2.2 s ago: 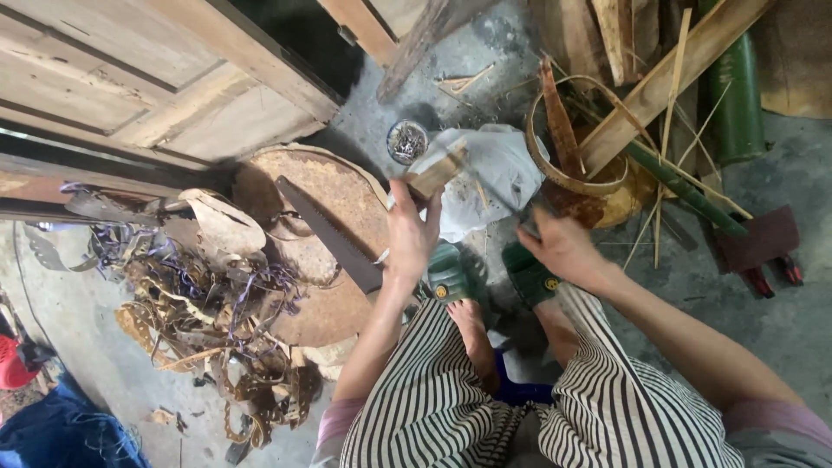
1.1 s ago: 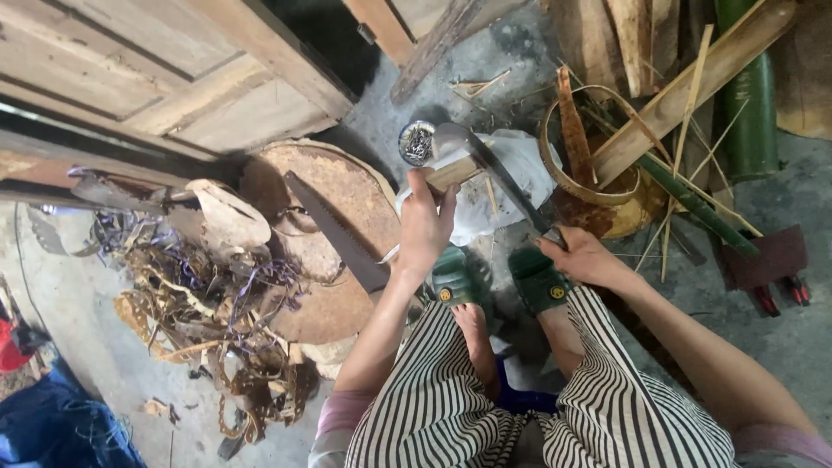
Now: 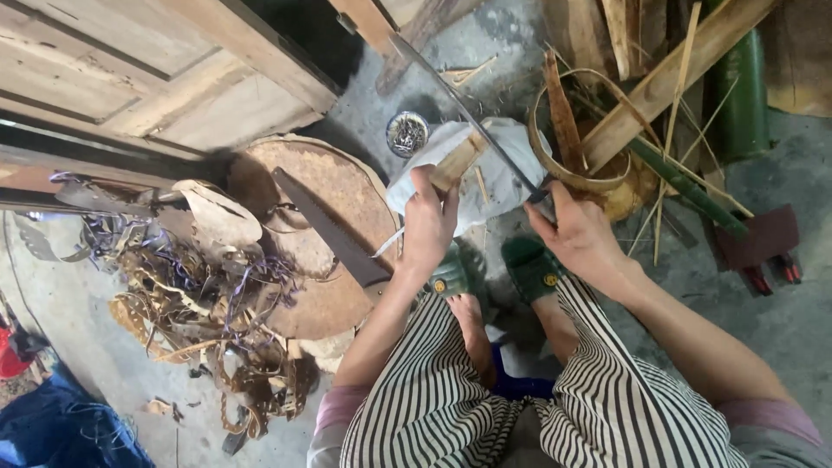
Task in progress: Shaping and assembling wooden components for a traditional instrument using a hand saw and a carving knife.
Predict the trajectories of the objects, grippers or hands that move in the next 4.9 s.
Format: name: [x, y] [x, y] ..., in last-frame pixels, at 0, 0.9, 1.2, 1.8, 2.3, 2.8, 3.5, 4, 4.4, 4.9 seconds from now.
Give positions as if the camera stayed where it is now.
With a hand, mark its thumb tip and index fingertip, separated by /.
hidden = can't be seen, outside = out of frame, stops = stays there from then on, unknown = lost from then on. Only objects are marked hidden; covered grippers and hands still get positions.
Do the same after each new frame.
long-handled curved billhook knife: [539, 198] [540, 197] [553, 193] [532, 215] [536, 208] [534, 205] [536, 208] [542, 202] [531, 216] [540, 210]
right hand: [524, 207]/[552, 192] [537, 211]/[556, 199] [551, 208]/[573, 204] [530, 225]/[535, 237] [527, 218]/[547, 210] [526, 212]/[547, 207] [528, 216]/[546, 206] [530, 210]/[550, 200] [531, 230]/[551, 209] [532, 223]/[552, 212]

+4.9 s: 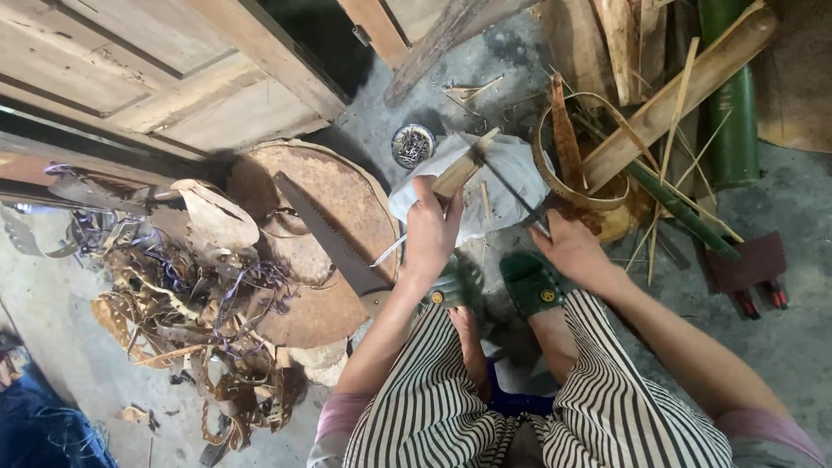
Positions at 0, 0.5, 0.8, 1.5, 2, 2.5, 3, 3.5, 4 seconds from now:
split wooden slat: [459, 170] [451, 180] [453, 168] [451, 167] [451, 172] [449, 176] [441, 224] [431, 238] [416, 196]
long-handled curved billhook knife: [538, 218] [540, 241] [545, 218] [545, 218] [546, 203] [566, 204] [553, 189] [526, 187] [522, 232]
left hand: [458, 193]/[435, 182] [454, 193]/[430, 182] [454, 189]/[429, 182] [448, 186]/[425, 177] [449, 194]/[429, 188] [412, 219]/[407, 212] [395, 263]/[390, 259] [384, 279]/[380, 275] [394, 218]/[373, 198]
right hand: [531, 230]/[550, 220] [541, 247]/[554, 233] [539, 228]/[557, 218] [537, 227]/[542, 226] [547, 218]/[564, 208] [553, 202]/[565, 206] [527, 207]/[520, 172] [499, 199]/[499, 186] [509, 250]/[522, 230]

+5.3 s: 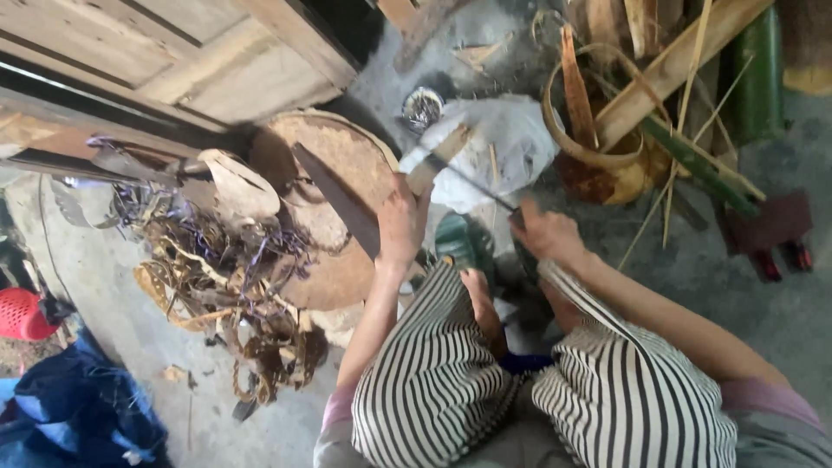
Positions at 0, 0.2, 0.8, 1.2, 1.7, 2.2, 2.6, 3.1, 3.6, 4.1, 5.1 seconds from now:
split wooden slat: [438, 159] [435, 161] [443, 137] [446, 142] [446, 130] [440, 129] [444, 129] [444, 140] [458, 143] stops
long-handled curved billhook knife: [516, 213] [519, 219] [537, 199] [534, 202] [537, 191] [535, 196] [538, 186] [539, 193] [542, 188] [542, 192] [542, 199]
left hand: [428, 186]/[404, 180] [433, 186]/[406, 182] [438, 155]/[413, 151] [448, 157]/[426, 140] [447, 139]/[421, 134] [442, 136]/[415, 131] [438, 141]/[414, 131] [432, 165]/[412, 150] [445, 179]/[424, 176] [435, 175]/[418, 166] [430, 177]/[420, 169]
right hand: [512, 228]/[530, 210] [514, 229]/[532, 214] [527, 205]/[545, 190] [521, 202]/[544, 190] [528, 195]/[547, 184] [521, 199]/[543, 195] [523, 190]/[545, 191] [527, 198]/[548, 198] [531, 195]/[555, 191] [537, 200]/[556, 201] [531, 202]/[548, 201]

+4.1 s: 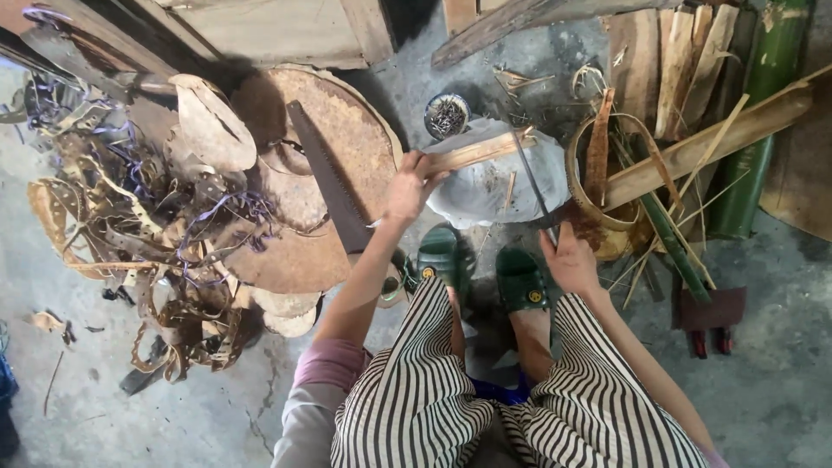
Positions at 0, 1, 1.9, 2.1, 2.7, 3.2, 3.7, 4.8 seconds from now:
split wooden slat: [477, 151] [478, 156] [504, 176] [505, 177] [529, 191] [533, 193] [495, 194] [512, 259]
long-handled curved billhook knife: [549, 224] [549, 231] [553, 230] [574, 223] [612, 194] [597, 196] [580, 209] [666, 143]
left hand: [450, 178]/[434, 164] [447, 180]/[437, 169] [499, 194]/[480, 190] [502, 198]/[484, 191] [506, 216]/[496, 223] [541, 206]/[539, 187] [497, 166]/[520, 164] [512, 207]/[537, 253]
right hand: [544, 231]/[559, 236] [539, 232]/[552, 234] [539, 230]/[551, 237] [560, 222]/[567, 231] [567, 200]/[565, 179] [555, 201]/[552, 204] [545, 210]/[549, 227] [632, 145]/[642, 152]

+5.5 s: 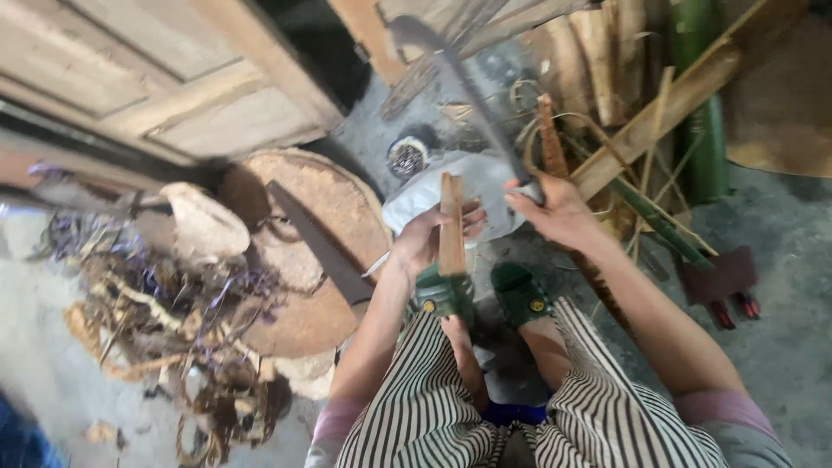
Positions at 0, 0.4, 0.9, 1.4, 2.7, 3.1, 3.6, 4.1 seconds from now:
split wooden slat: [451, 226] [437, 216] [443, 218] [471, 220] [486, 225] [479, 207] [485, 200] [470, 192]
long-handled curved billhook knife: [532, 191] [552, 192] [552, 169] [560, 178] stops
left hand: [457, 217]/[465, 200] [428, 212]/[452, 210] [434, 215]/[461, 224] [459, 219]/[470, 234] [469, 211]/[472, 201] [463, 214]/[464, 209] [483, 229]/[468, 194] [462, 223]/[459, 196]
right hand: [511, 194]/[515, 193] [538, 197]/[548, 187] [540, 165]/[544, 140] [507, 173]/[493, 172] [491, 232]/[462, 214] [480, 223]/[478, 162] [514, 176]/[483, 142] [494, 190]/[492, 156]

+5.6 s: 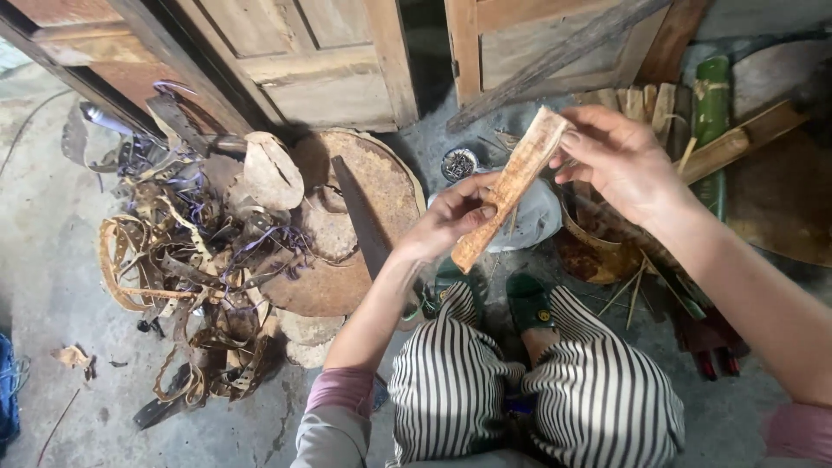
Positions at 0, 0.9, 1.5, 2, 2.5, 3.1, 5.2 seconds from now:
split wooden slat: [511, 186] [553, 224] [558, 236] [567, 239] [488, 193] [468, 183] [340, 260]
left hand: [494, 215]/[505, 176] [422, 278]/[463, 254] [446, 298]/[457, 260] [440, 290]/[452, 270] [402, 247]/[407, 238] [475, 195]/[468, 208] [331, 254]/[344, 247]
right hand: [565, 140]/[557, 118] [671, 183]/[662, 174] [683, 211]/[680, 210] [695, 220]/[684, 199] [567, 156]/[563, 154] [502, 229]/[498, 228] unknown

